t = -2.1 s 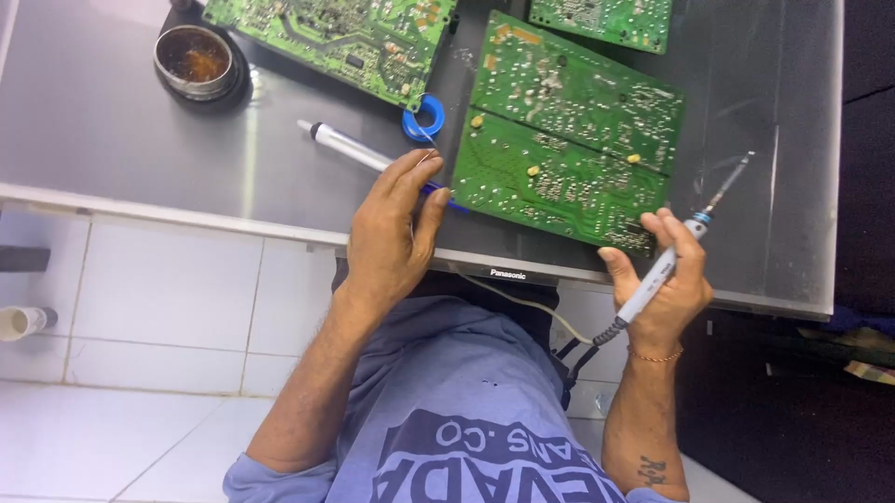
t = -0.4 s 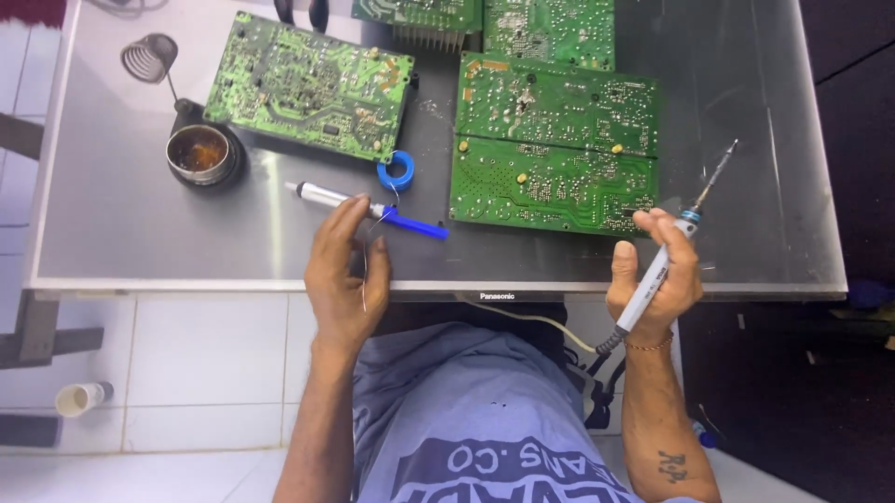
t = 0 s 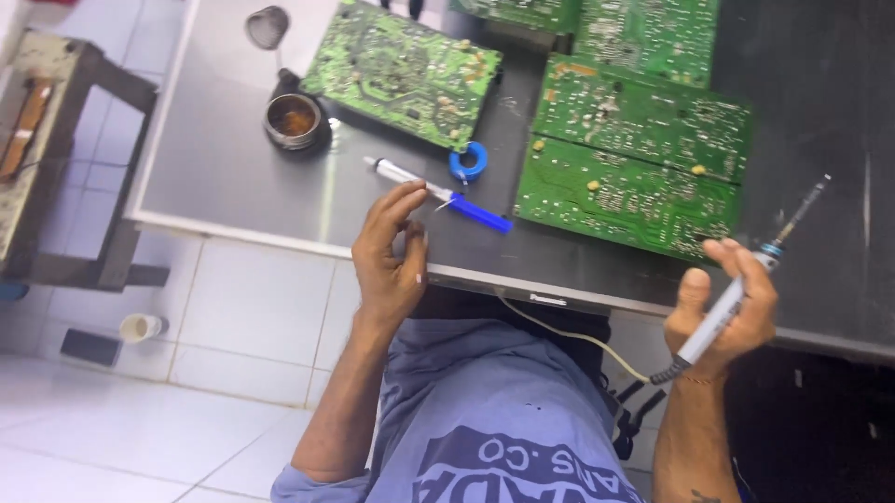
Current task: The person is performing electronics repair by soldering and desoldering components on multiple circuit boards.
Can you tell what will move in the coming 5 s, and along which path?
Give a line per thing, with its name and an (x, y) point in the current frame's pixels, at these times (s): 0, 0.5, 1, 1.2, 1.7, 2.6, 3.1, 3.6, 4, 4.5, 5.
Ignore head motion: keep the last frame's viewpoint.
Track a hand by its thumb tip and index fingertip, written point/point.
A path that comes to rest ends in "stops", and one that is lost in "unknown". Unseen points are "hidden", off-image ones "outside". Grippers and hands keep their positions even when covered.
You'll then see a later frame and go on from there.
grey soldering iron: (743, 284) (728, 296) (788, 281) (799, 286) outside outside outside outside outside outside outside
soldering iron stand with coil and flux tin: (295, 122) (295, 122) (290, 142) (273, 160) (513, 211) (860, 271) (851, 257) (854, 256) (856, 244) (843, 244) (843, 244)
left hand: (410, 227)/(425, 195) (352, 149)/(219, 74) (330, 153)/(246, 88) (312, 166)/(222, 105) (559, 255)/(519, 119) (880, 301)/(894, 211) (866, 284)/(883, 200) (845, 294)/(883, 202) (859, 286)/(867, 188) (726, 390)/(769, 339) (533, 400)/(537, 373)
right hand: (698, 273)/(738, 255) (693, 276)/(731, 256) (711, 271)/(751, 253) (717, 272)/(754, 253) outside outside outside outside outside outside outside

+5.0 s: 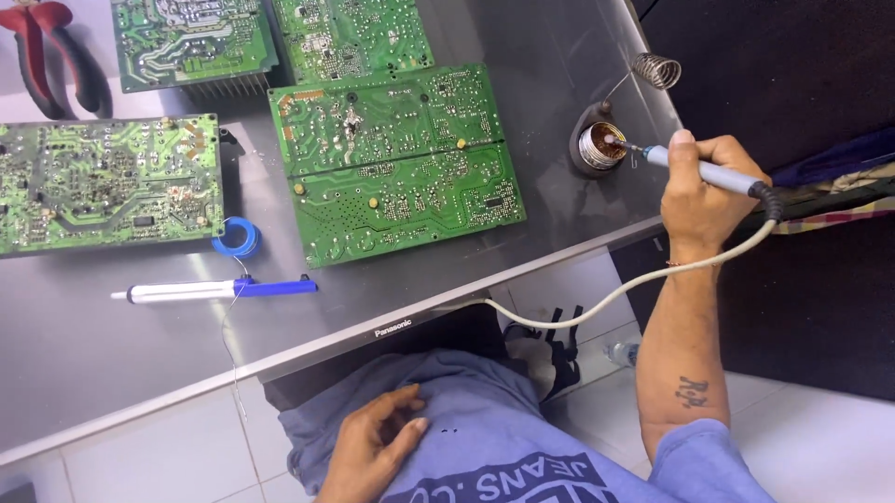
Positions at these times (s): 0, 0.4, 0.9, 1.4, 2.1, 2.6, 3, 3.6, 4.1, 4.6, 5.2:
grey soldering iron: (688, 165) (738, 191) (695, 140) (648, 156) (602, 252) stops
blue spool of solder wire: (235, 238) (235, 238) (235, 238) (235, 238) (235, 238) (235, 238) (235, 238) (235, 238) (235, 238) (235, 238) (249, 250)
light green rectangular circuit board: (105, 184) (105, 184) (105, 184) (105, 184) (105, 184) (105, 184) (105, 184) (104, 183) (140, 175) (137, 187) (137, 187)
left hand: (425, 425)/(422, 394) (400, 401)/(398, 376) (395, 393)/(395, 373) (396, 395)/(396, 374) (359, 470)/(374, 416) unknown
right hand: (684, 136)/(680, 165) (754, 159)/(741, 184) (699, 108)/(697, 124) (631, 168)/(691, 135) (737, 258)/(742, 257) (429, 316)/(448, 282) (416, 308)/(429, 270) (452, 186)/(481, 132) (437, 197)/(464, 148) (367, 237)/(364, 191) (259, 267)/(247, 260)

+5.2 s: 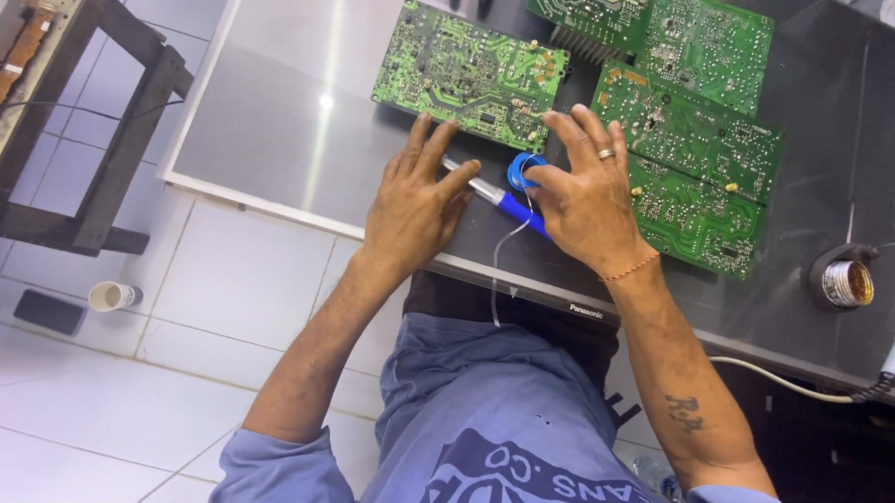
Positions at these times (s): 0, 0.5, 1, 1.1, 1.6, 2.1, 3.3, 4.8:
blue spool of solder wire: (526, 172) (594, 231) (594, 281) (595, 284) (579, 284) (575, 270) (569, 353) (606, 311)
left hand: (467, 193)/(477, 170) (537, 239)/(534, 182) (596, 311)/(600, 274) (597, 320)/(597, 283) (578, 316)/(577, 290) (590, 296)/(569, 278) (567, 355)/(545, 378) (591, 335)/(621, 224)
right hand: (531, 189)/(530, 178) (577, 249)/(587, 240) (564, 307)/(590, 280) (568, 323)/(597, 296) (575, 322)/(568, 318) (598, 375)/(575, 372) (703, 323)/(690, 319) (654, 331)/(670, 283)

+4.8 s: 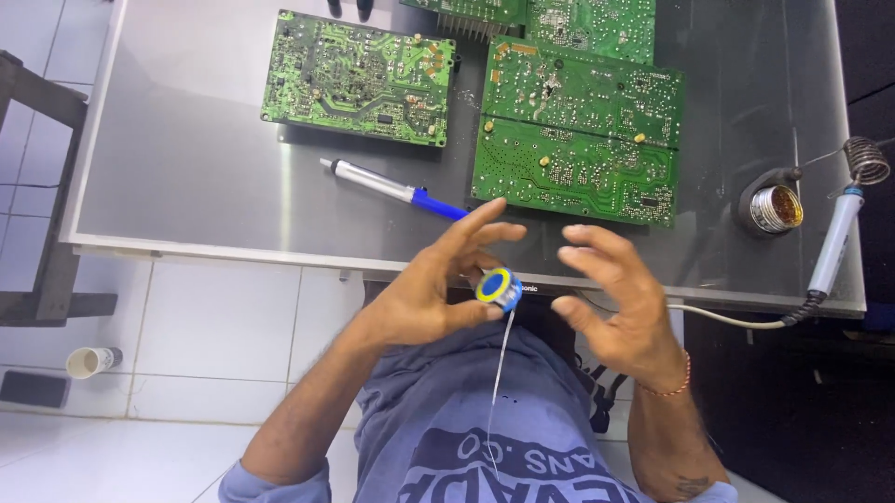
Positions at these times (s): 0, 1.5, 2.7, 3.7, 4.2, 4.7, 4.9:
blue spool of solder wire: (499, 289) (704, 213) hidden (684, 216) stops
square green and brown circuit board with heatsink: (468, 10) (468, 10) outside (393, 197) (280, 171) (258, 175) (262, 173)
left hand: (499, 315)/(502, 201) (436, 251)/(443, 222) (412, 248)/(418, 225) (363, 229)/(369, 215) (250, 213)/(263, 190) (213, 207)/(232, 186) (217, 204)/(235, 184)
right hand: (559, 298)/(563, 249) (675, 197)/(697, 186) outside (477, 219)/(480, 189) (661, 160)/(691, 124) (648, 151)/(695, 126) (669, 152)/(694, 130)

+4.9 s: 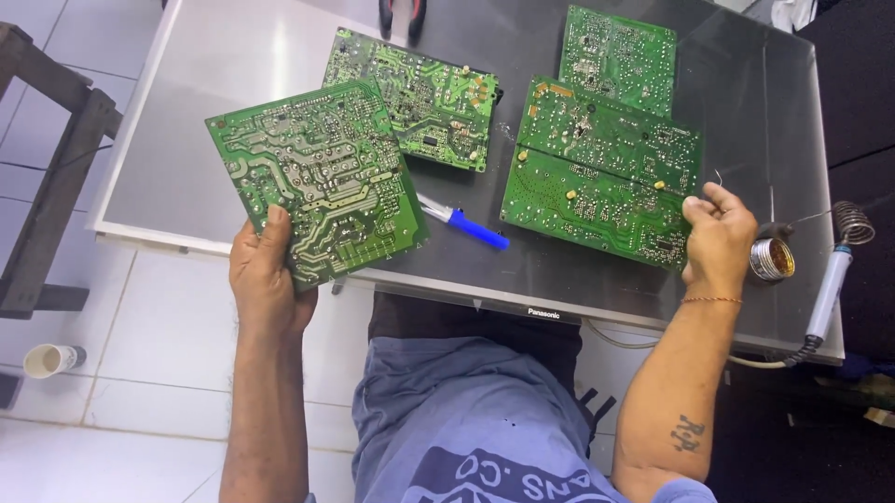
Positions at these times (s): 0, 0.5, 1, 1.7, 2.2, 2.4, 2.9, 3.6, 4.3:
large green circuit board with black stripe: (601, 172) (630, 147) (569, 25) (524, 19) (517, 23) (516, 21) (540, 23) stops
light green rectangular circuit board: (417, 98) (417, 98) (417, 98) (417, 98) (417, 98) (417, 98) (417, 98) (462, 113) (490, 125)
square green and brown circuit board with heatsink: (319, 182) (322, 182) (328, 186) (329, 187) (329, 190) (330, 188) (321, 185) (306, 187) (310, 166)
left hand: (278, 209)/(292, 189) (284, 206)/(301, 198) (291, 204)/(307, 203) (293, 204)/(310, 199) (291, 207)/(308, 190) (292, 207)/(308, 192) (280, 205)/(300, 195) (262, 207)/(283, 201) (267, 194)/(288, 188)
right hand: (686, 200)/(708, 183) (738, 164)/(753, 142) (667, 24)/(683, 8) (604, 32)/(610, 25) (589, 60)/(602, 60) (612, 74)/(614, 62) (483, 135)/(501, 124) (516, 145)/(516, 121) (541, 156)/(537, 140)

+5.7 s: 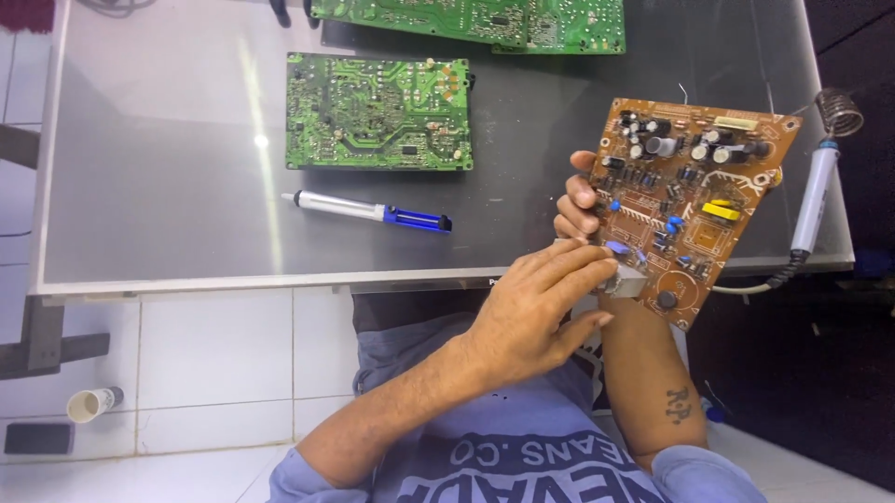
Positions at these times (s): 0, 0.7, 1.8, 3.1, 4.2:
square green and brown circuit board with heatsink: (684, 204) (674, 209) (569, 183) (532, 135) (532, 135)
left hand: (611, 318)/(618, 262) (611, 313)/(582, 225) (574, 101)/(569, 120) (556, 68)/(538, 50) (396, 243)/(402, 214)
right hand: (646, 168)/(579, 153) (679, 207)/(619, 157) (620, 264)/(609, 241) (594, 292)/(557, 252) (824, 453)/(756, 398)

